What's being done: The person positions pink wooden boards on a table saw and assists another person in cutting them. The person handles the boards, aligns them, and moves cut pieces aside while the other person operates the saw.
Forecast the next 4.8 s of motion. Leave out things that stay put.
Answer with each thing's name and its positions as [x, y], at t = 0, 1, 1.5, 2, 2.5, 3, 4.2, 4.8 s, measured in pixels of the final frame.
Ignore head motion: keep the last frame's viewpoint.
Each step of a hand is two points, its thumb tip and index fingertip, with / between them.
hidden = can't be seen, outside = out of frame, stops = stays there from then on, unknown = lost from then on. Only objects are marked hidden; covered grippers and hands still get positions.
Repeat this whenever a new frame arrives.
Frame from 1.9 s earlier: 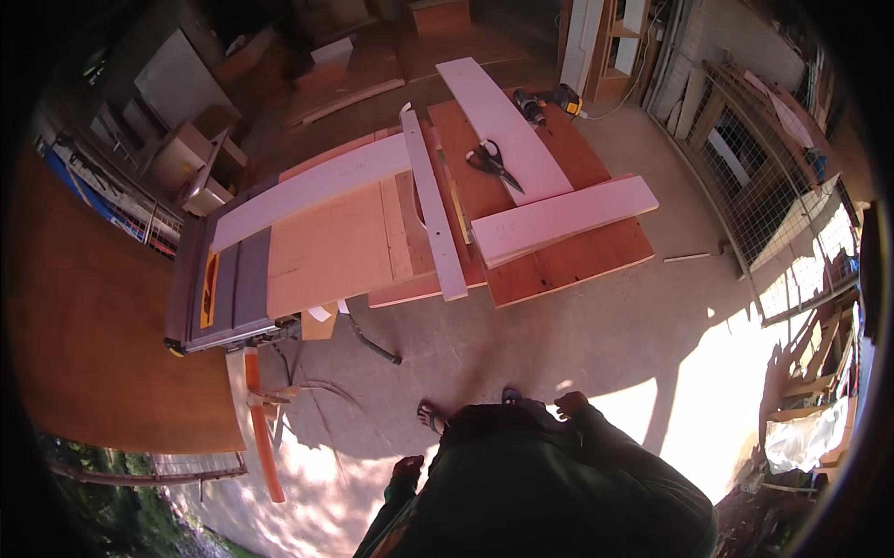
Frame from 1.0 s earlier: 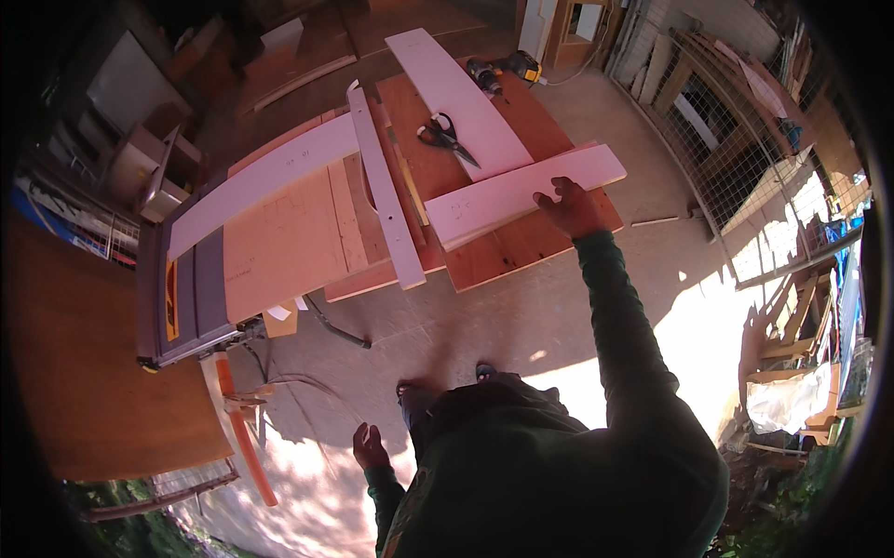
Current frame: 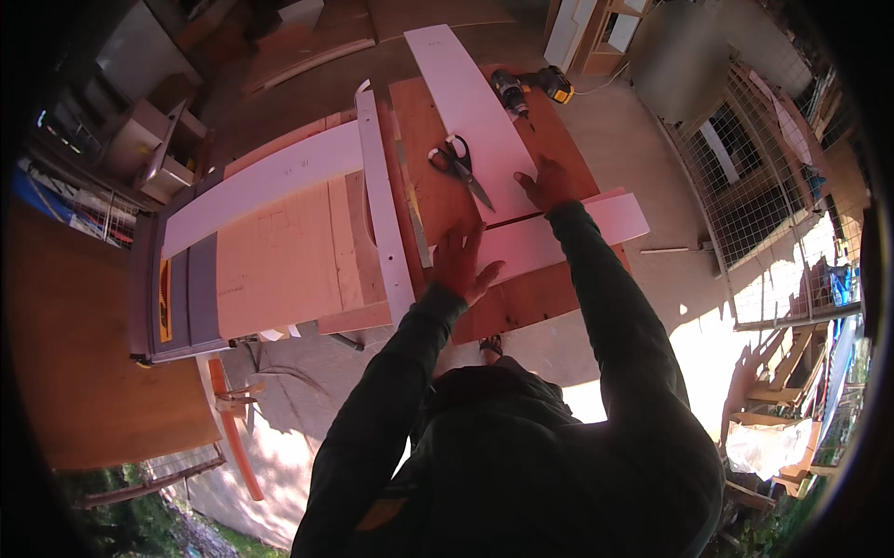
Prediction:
long pink board: [472, 114] [478, 127] [477, 132] [482, 118] [478, 116] [471, 131] [451, 137] [451, 137]
left hand: [502, 268]/[478, 226] [492, 221]/[466, 221] [490, 236]/[473, 240] [490, 234]/[473, 226] [513, 267]/[484, 233] [413, 385]/[407, 377] [406, 494]/[399, 491] [397, 507]/[391, 509]
right hand: [517, 175]/[538, 159] [512, 194]/[534, 172] [516, 208]/[538, 186] [515, 204]/[538, 181] [511, 204]/[533, 183] [522, 203]/[532, 190] [466, 383]/[468, 380] [458, 385]/[458, 390]

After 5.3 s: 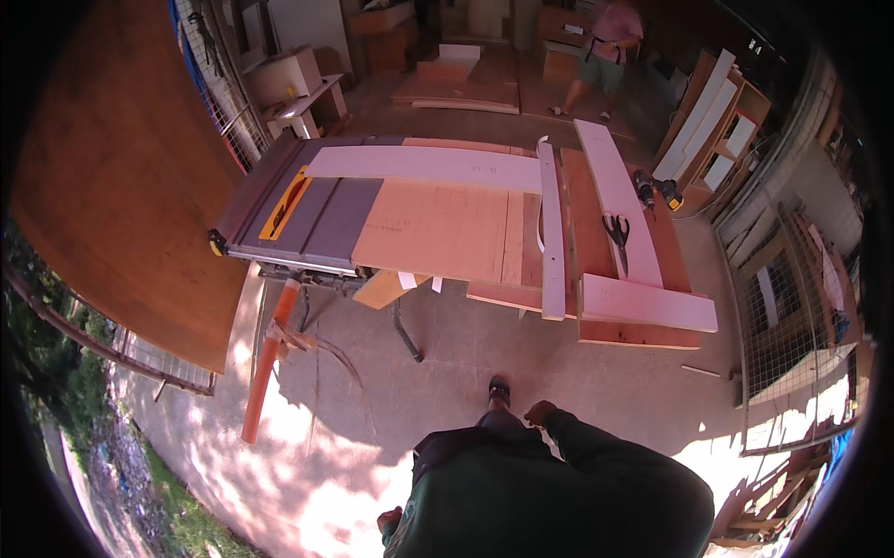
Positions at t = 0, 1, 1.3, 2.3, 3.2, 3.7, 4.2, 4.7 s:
right hand: [523, 421]/[529, 424] [511, 424]/[520, 422] [492, 404]/[508, 414] [512, 425]/[522, 420] [519, 423]/[518, 420] stops

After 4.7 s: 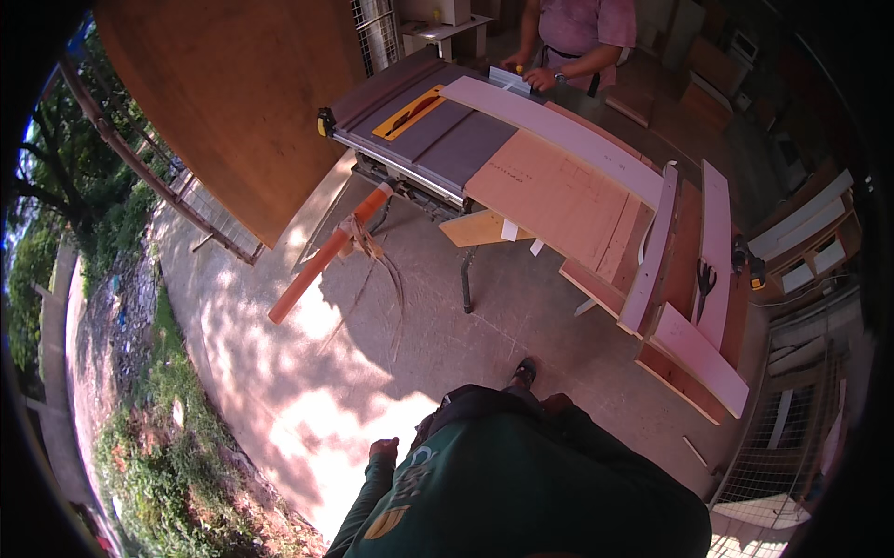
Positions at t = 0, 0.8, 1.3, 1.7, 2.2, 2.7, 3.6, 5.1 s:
right hand: [536, 411]/[537, 408] [539, 410]/[536, 406] [539, 409]/[535, 406] [536, 410]/[537, 408] [530, 403]/[540, 405] [530, 406]/[539, 409] [532, 408]/[540, 409] [542, 358]/[548, 358]

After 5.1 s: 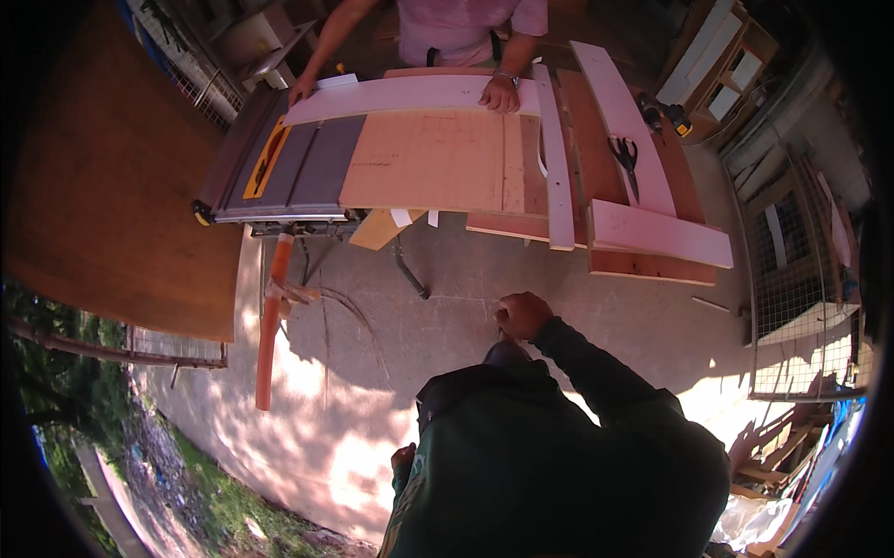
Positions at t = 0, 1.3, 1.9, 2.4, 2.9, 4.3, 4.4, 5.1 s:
left hand: [413, 441]/[414, 448] [422, 408]/[419, 413] [425, 314]/[416, 305] [519, 128]/[514, 103] [516, 121]/[508, 106] [557, 171]/[545, 156] [557, 172]/[545, 157] [557, 213]/[543, 191]
right hand: [499, 315]/[505, 311] [545, 173]/[553, 173] [542, 173]/[548, 174] [539, 179]/[543, 181] [540, 182]/[549, 182] [545, 202]/[555, 208] [546, 203]/[556, 208] [570, 189]/[572, 188]

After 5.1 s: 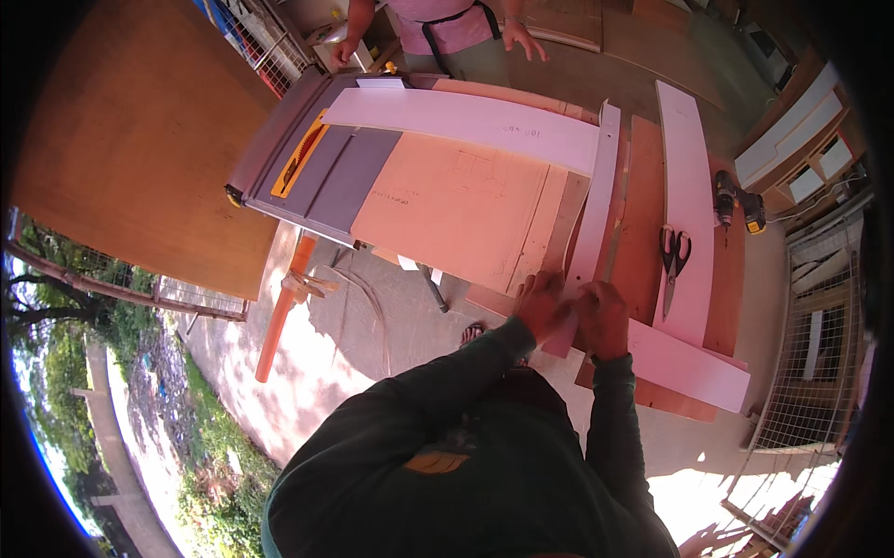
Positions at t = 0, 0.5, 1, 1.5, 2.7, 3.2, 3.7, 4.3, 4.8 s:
narrow pink fence strip: [592, 226] [596, 220] [599, 217] [597, 210] [595, 209] [594, 213] [599, 209] [599, 211] [595, 215]
left hand: [566, 305]/[560, 275] [554, 310]/[553, 283] [380, 314]/[378, 309] [374, 332]/[370, 327] [370, 368]/[367, 372] [365, 361]/[362, 364] [364, 362]/[364, 364] [365, 363]/[365, 366] [373, 367]/[371, 367]
right hand: [584, 292]/[588, 289] [564, 274]/[573, 259] [580, 239]/[626, 233] [581, 274]/[595, 260] [572, 285]/[577, 273] [568, 285]/[588, 276] [570, 285]/[601, 286] [571, 286]/[595, 289] [577, 284]/[599, 284]

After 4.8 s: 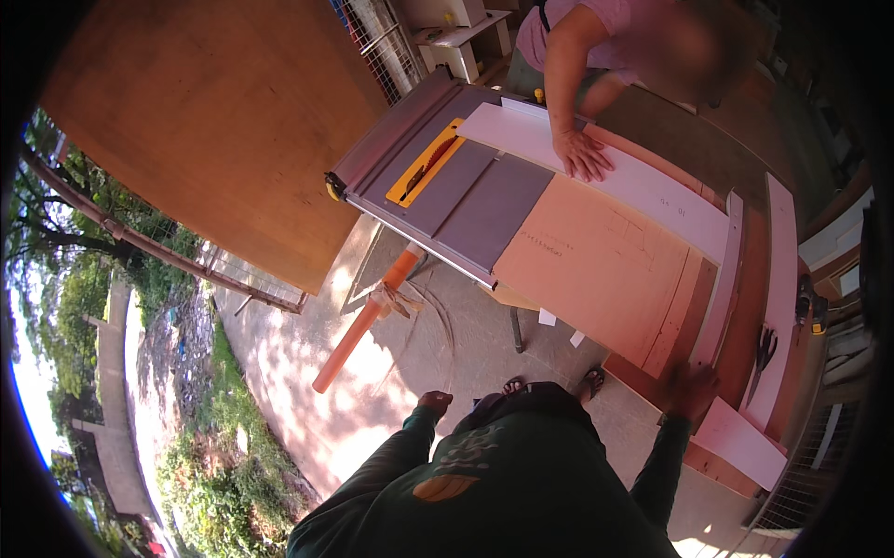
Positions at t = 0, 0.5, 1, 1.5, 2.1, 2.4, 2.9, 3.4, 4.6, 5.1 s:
left hand: [454, 400]/[449, 398] [460, 404]/[455, 408] [464, 402]/[459, 404] [462, 403]/[461, 403] [463, 402]/[458, 406] [459, 396]/[456, 396] [459, 395]/[457, 399] [461, 397]/[457, 398] [472, 395]/[467, 401] [472, 394]/[468, 399]

